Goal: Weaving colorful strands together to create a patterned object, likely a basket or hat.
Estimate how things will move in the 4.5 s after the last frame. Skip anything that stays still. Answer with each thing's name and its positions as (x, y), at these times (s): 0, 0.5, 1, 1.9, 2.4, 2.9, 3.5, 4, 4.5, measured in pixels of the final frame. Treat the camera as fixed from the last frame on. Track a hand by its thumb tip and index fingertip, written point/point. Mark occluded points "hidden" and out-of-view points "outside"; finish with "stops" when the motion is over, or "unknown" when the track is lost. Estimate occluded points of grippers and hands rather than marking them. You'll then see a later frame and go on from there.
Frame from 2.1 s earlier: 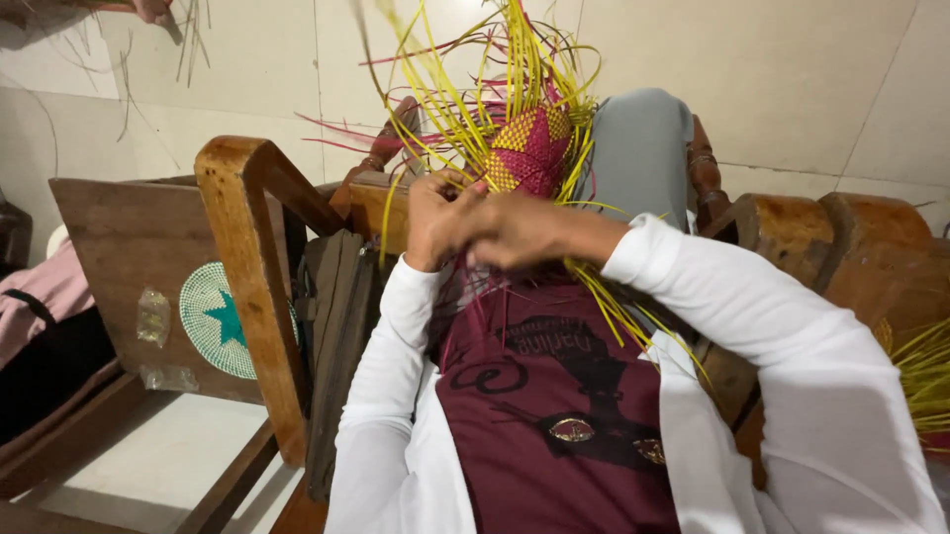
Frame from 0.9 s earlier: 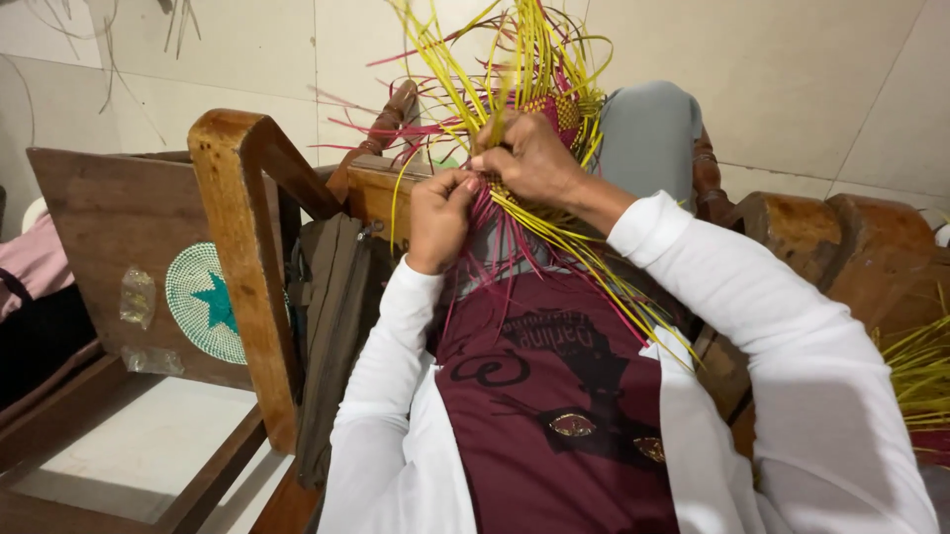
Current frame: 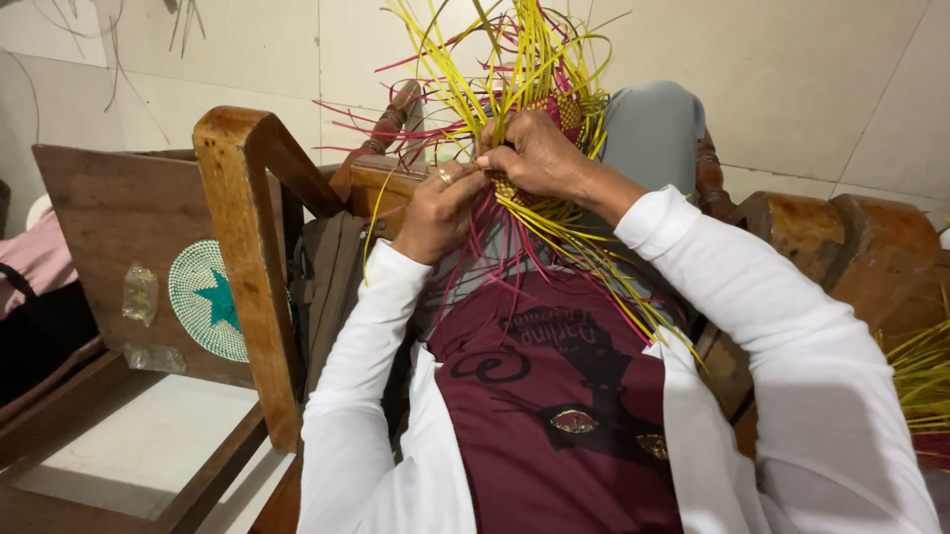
left hand: (477, 181)/(492, 182) (478, 176)/(478, 166) (479, 178)/(491, 180) (487, 167)/(491, 170) (485, 168)/(488, 169) (494, 179)/(497, 170) (482, 162)/(487, 163) (492, 171)/(485, 152) (490, 154)/(481, 165)
right hand: (478, 162)/(481, 164) (476, 163)/(477, 161) (492, 193)/(494, 196) (493, 194)/(486, 188) (483, 155)/(489, 149) (490, 167)/(488, 155) (510, 199)/(508, 202) (497, 160)/(489, 162) (477, 284)/(444, 262)

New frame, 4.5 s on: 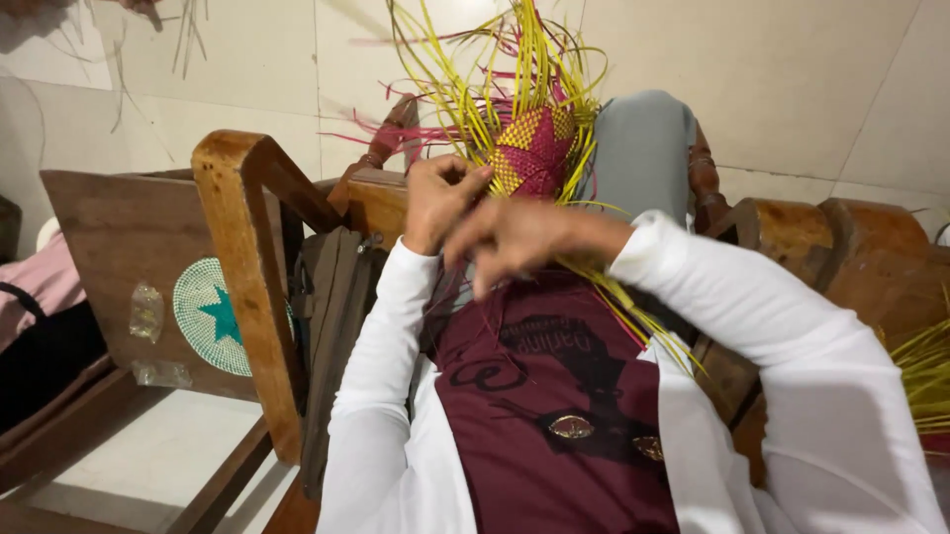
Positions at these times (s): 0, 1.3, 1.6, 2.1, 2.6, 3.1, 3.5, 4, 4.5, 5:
yellow and magenta woven piece with loose strands: (528, 159) (524, 160) (527, 158) (534, 157) (532, 154) (538, 145) (547, 141) (543, 156) (548, 144) (544, 152)
left hand: (486, 168)/(477, 178) (478, 187)/(485, 190) (475, 191)/(481, 187) (485, 181)/(492, 188) (489, 179)/(491, 181) (491, 175)/(497, 175) (504, 166)/(512, 158) (499, 178)/(491, 173) (507, 175)/(509, 165) (510, 170)/(495, 173)
right hand: (473, 296)/(440, 275) (487, 203)/(496, 205) (477, 172)/(479, 178) (495, 180)/(496, 183) (490, 174)/(490, 172) (500, 160)/(492, 162) (511, 162)/(516, 159) (539, 238)/(525, 246) (523, 168)/(509, 156) (465, 298)/(465, 303)

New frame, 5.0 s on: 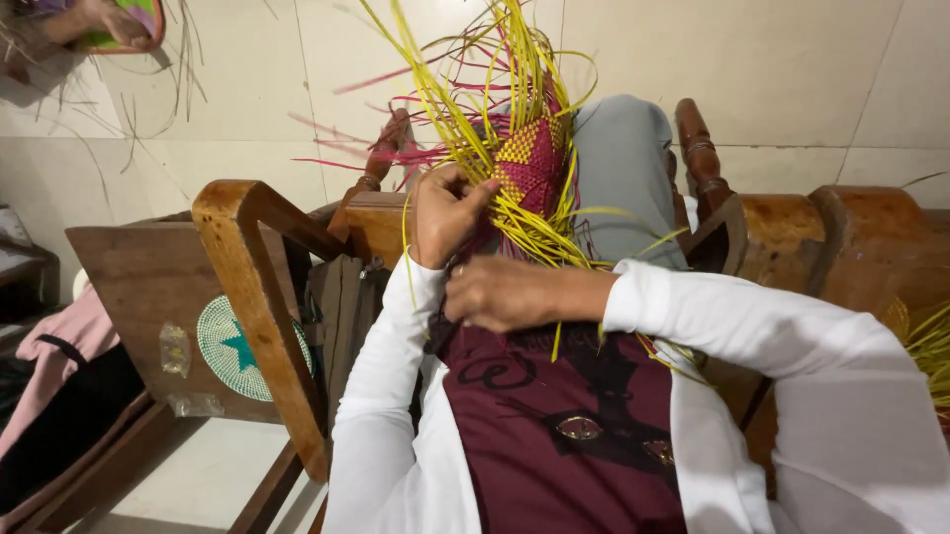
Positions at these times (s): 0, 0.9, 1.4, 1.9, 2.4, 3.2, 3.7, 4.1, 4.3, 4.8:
left hand: (496, 186)/(482, 191) (477, 196)/(483, 199) (485, 196)/(489, 195) (483, 179)/(490, 186) (482, 189)/(490, 186) (489, 184)/(492, 197) (491, 181)/(488, 181) (484, 186)/(488, 178) (488, 175)/(493, 173) (487, 179)/(489, 194)
right hand: (462, 320)/(462, 325) (481, 175)/(479, 177) (472, 188)/(478, 193) (490, 196)/(499, 202) (490, 187)/(491, 187) (503, 182)/(499, 198) (498, 174)/(494, 172) (494, 176)/(496, 172) (499, 187)/(497, 191) (497, 170)/(494, 170)

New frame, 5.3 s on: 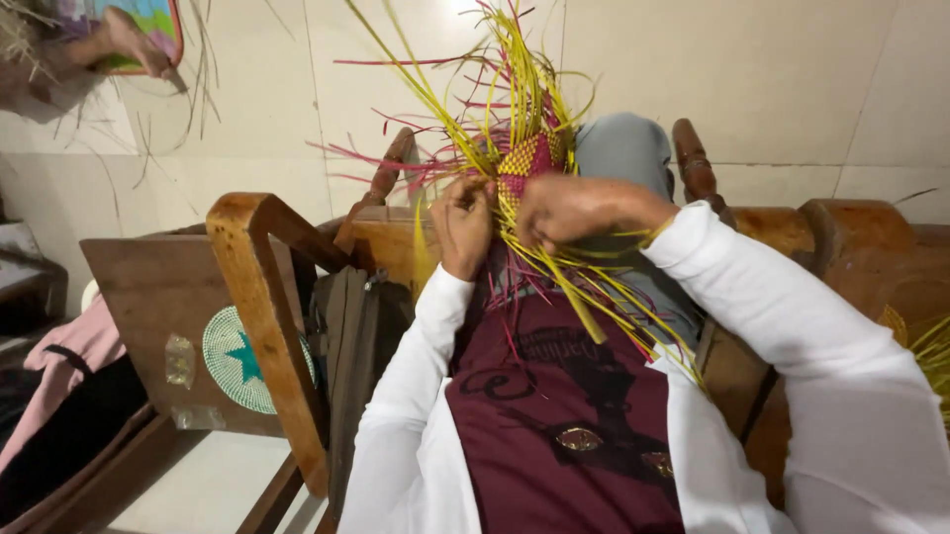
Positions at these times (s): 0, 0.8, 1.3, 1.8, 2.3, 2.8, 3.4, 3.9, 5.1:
left hand: (487, 182)/(488, 182) (493, 181)/(491, 192) (497, 185)/(488, 180) (497, 190)/(485, 183) (475, 192)/(492, 189) (486, 197)/(483, 203) (477, 198)/(473, 204) (472, 207)/(480, 209) (470, 206)/(485, 207)
right hand: (540, 231)/(529, 255) (522, 248)/(497, 251) (522, 266)/(515, 293) (500, 189)/(491, 187) (469, 261)/(466, 257) (511, 208)/(501, 204) (507, 208)/(491, 191) (497, 205)/(475, 197) (484, 207)/(473, 208)

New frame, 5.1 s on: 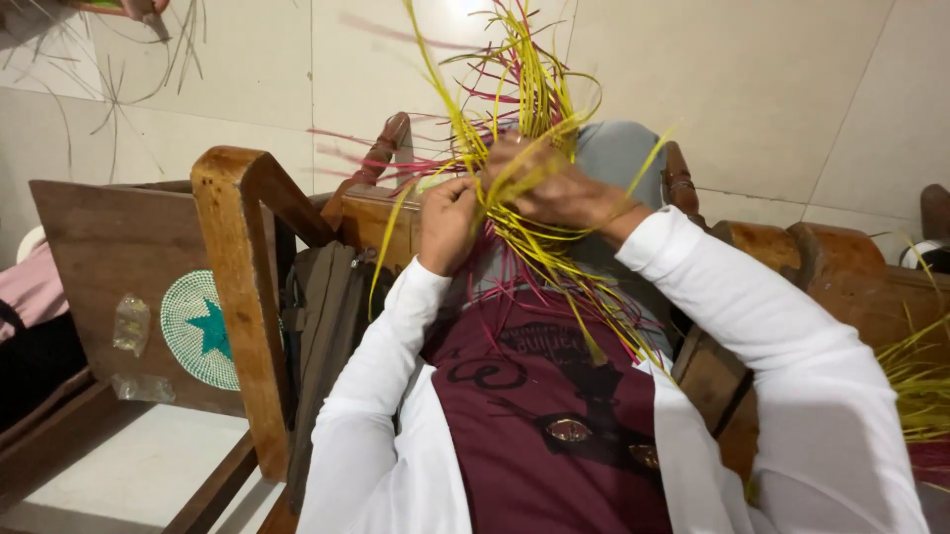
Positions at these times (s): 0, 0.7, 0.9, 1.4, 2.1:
left hand: (475, 188)/(490, 191) (487, 184)/(490, 189) (496, 193)/(497, 192) (486, 188)/(494, 177) (492, 181)/(497, 171)
right hand: (494, 188)/(483, 188) (500, 198)/(485, 197) (494, 179)/(484, 178) (495, 169)/(495, 167) (502, 174)/(497, 168)

